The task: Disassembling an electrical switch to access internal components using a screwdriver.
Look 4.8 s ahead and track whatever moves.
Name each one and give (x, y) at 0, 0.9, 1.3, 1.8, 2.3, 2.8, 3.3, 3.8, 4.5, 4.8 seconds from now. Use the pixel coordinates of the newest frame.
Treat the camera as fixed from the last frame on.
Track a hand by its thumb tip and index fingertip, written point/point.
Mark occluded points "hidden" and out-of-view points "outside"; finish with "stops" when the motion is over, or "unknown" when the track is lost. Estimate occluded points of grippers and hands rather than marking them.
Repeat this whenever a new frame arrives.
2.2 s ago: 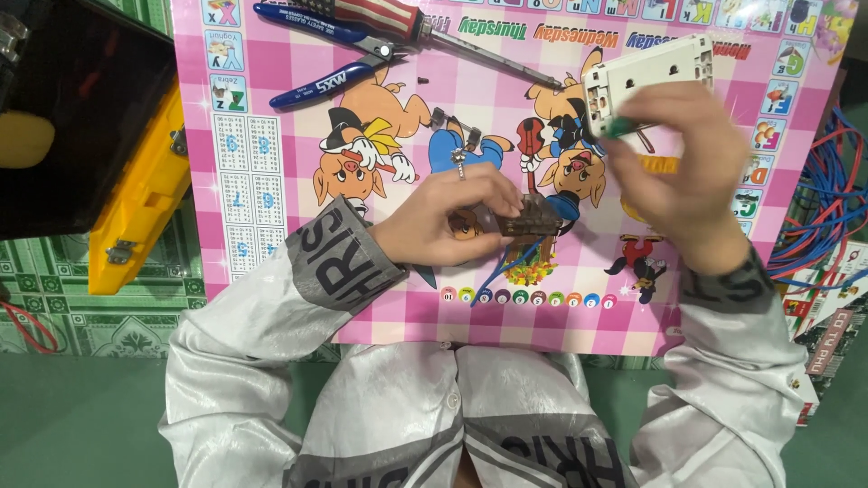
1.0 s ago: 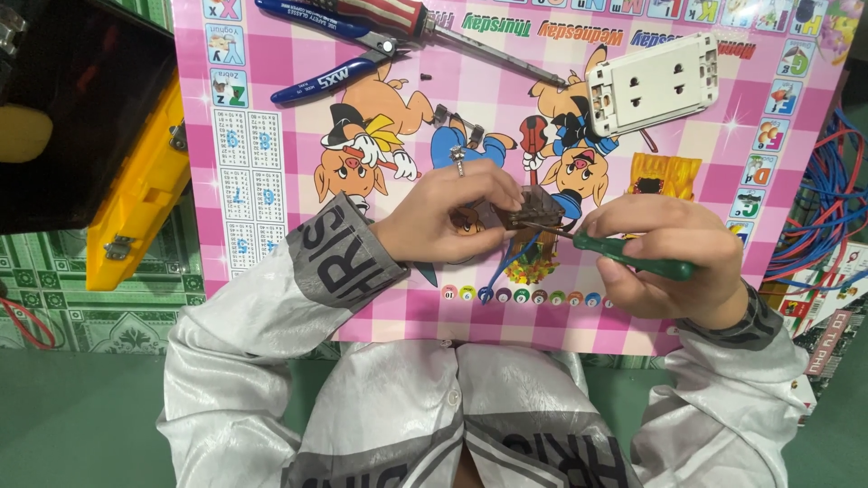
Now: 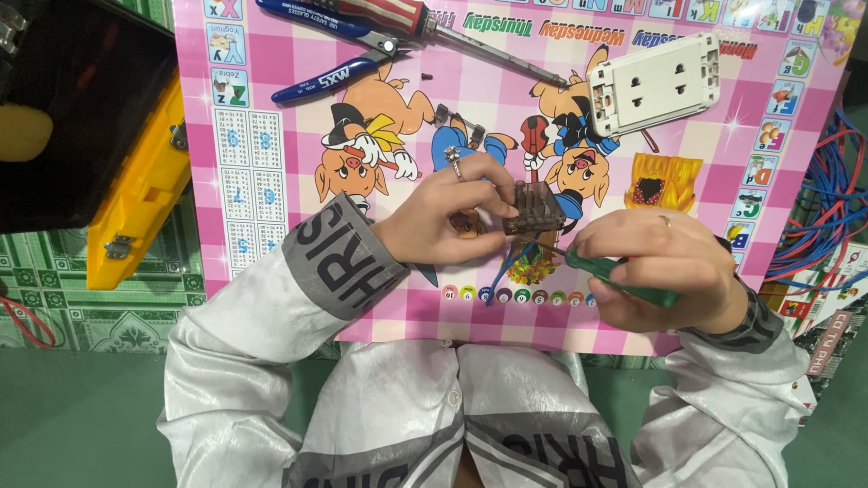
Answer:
green-handled screwdriver: (597, 268) (575, 270) (571, 269) (568, 269) (569, 274) (575, 267) (576, 257) (572, 265) (577, 256) (576, 255)
right hand: (589, 280)/(620, 275) (577, 294)/(586, 289) (579, 286)/(585, 277) (550, 276)/(579, 268) (547, 269)/(588, 273) (569, 311)/(567, 276) (591, 286)/(577, 259) (574, 267)/(582, 253) (584, 275)/(589, 264) (586, 270)/(588, 264)

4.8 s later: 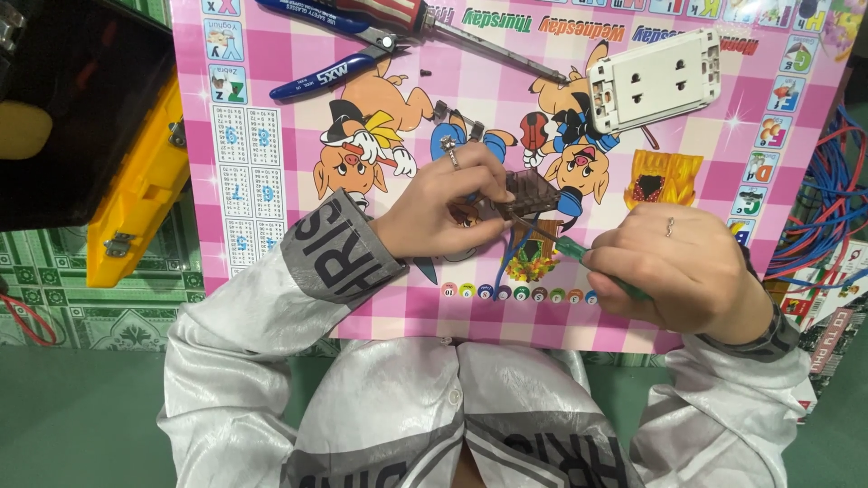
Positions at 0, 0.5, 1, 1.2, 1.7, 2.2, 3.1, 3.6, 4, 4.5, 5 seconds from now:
green-handled screwdriver: (576, 252) (562, 269) (561, 243) (564, 244) (574, 235) (573, 246) (569, 234) (573, 237) (576, 232) (585, 217) (569, 217)
dark translucent switch module with blue wires: (528, 194) (525, 188) (523, 182) (519, 175) (518, 171) (518, 168) (510, 159) (509, 158) (507, 158) stops
left hand: (503, 225)/(498, 204) (497, 220)/(494, 201) (496, 215)/(495, 195) (497, 208)/(492, 187) (499, 205)/(492, 186) (497, 203)/(489, 186) (491, 198)/(482, 179) (490, 195)/(482, 178) stops
right hand: (587, 267)/(589, 260) (540, 306)/(581, 266) (550, 268)/(576, 251) (548, 286)/(572, 259) (596, 259)/(596, 228) (568, 243)/(600, 239) (565, 263)/(584, 220) (584, 248)/(605, 235) (568, 231)/(622, 240) (579, 224)/(635, 226) (607, 250)/(588, 220)

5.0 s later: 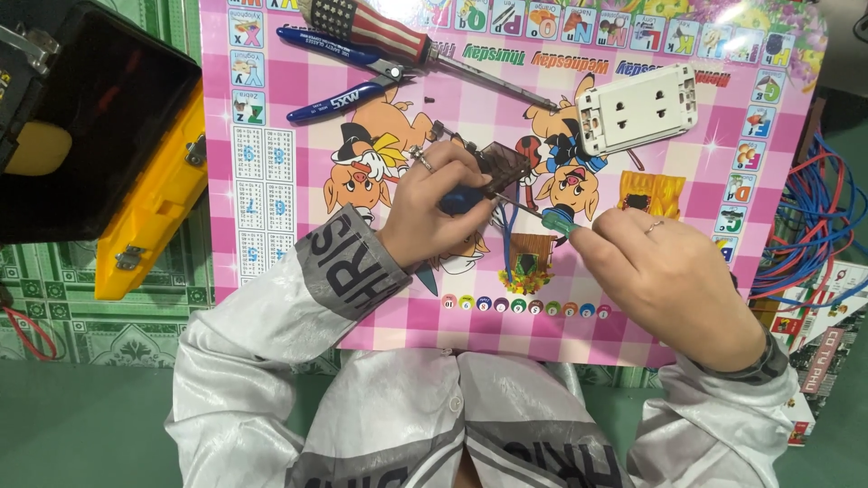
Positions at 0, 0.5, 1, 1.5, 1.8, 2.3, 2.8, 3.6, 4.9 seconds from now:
dark translucent switch module with blue wires: (500, 167) (502, 168) (502, 166) (502, 164) (506, 169) (512, 179) (517, 192) (513, 190) (495, 162)
left hand: (488, 201)/(478, 187) (488, 205)/(479, 193) (488, 204)/(481, 195) (490, 201)/(479, 189) (492, 207)/(483, 193) (494, 213)/(488, 195) (498, 222)/(491, 202) (498, 220)/(492, 202) (487, 198)/(483, 186)
right hand: (597, 255)/(578, 226) (581, 235)/(592, 215) (574, 226)/(605, 232) (581, 232)/(587, 213) (599, 227)/(604, 210) (617, 232)/(599, 215) (614, 234)/(591, 220) (608, 243)/(575, 236) (575, 224)/(590, 210)

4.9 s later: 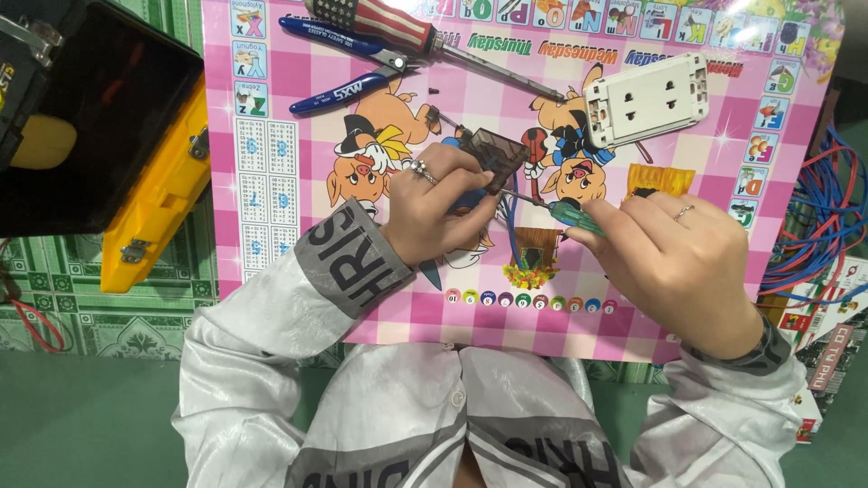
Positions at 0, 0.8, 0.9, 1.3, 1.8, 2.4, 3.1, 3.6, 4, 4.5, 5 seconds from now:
right hand: (580, 219)/(596, 205) (576, 219)/(607, 225) (582, 209)/(616, 229) (583, 221)/(599, 218) (573, 210)/(598, 209) (565, 224)/(593, 218) (591, 224)/(588, 214) (570, 230)/(573, 211) (565, 234)/(580, 222) (571, 233)/(578, 228) (558, 238)/(585, 215)

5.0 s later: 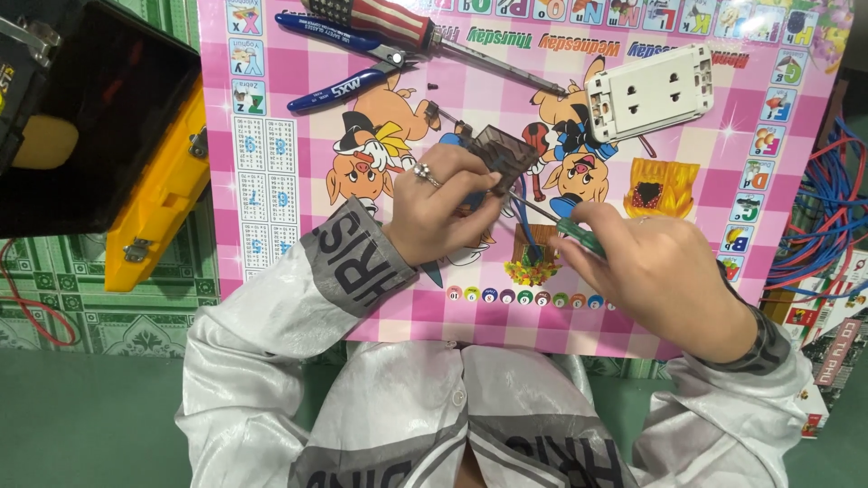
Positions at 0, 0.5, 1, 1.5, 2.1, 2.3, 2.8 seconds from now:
green-handled screwdriver: (572, 230) (607, 223) (584, 225) (585, 225) (578, 223) (571, 224) (569, 224)
dark translucent switch module with blue wires: (503, 156) (519, 172) (519, 173) (521, 176) (519, 168) (514, 165) (507, 161)
left hand: (496, 191)/(490, 184) (501, 210)/(494, 190) (501, 210)/(495, 190) (505, 212)/(502, 188) (505, 207)/(502, 186) (503, 201)/(500, 183) (500, 199)/(496, 183)
right hand: (559, 236)/(586, 213) (618, 221)/(624, 202) (587, 215)/(594, 207) (595, 217)/(596, 206) (595, 209)/(590, 202) (593, 216)/(585, 207) (571, 218)/(581, 208)

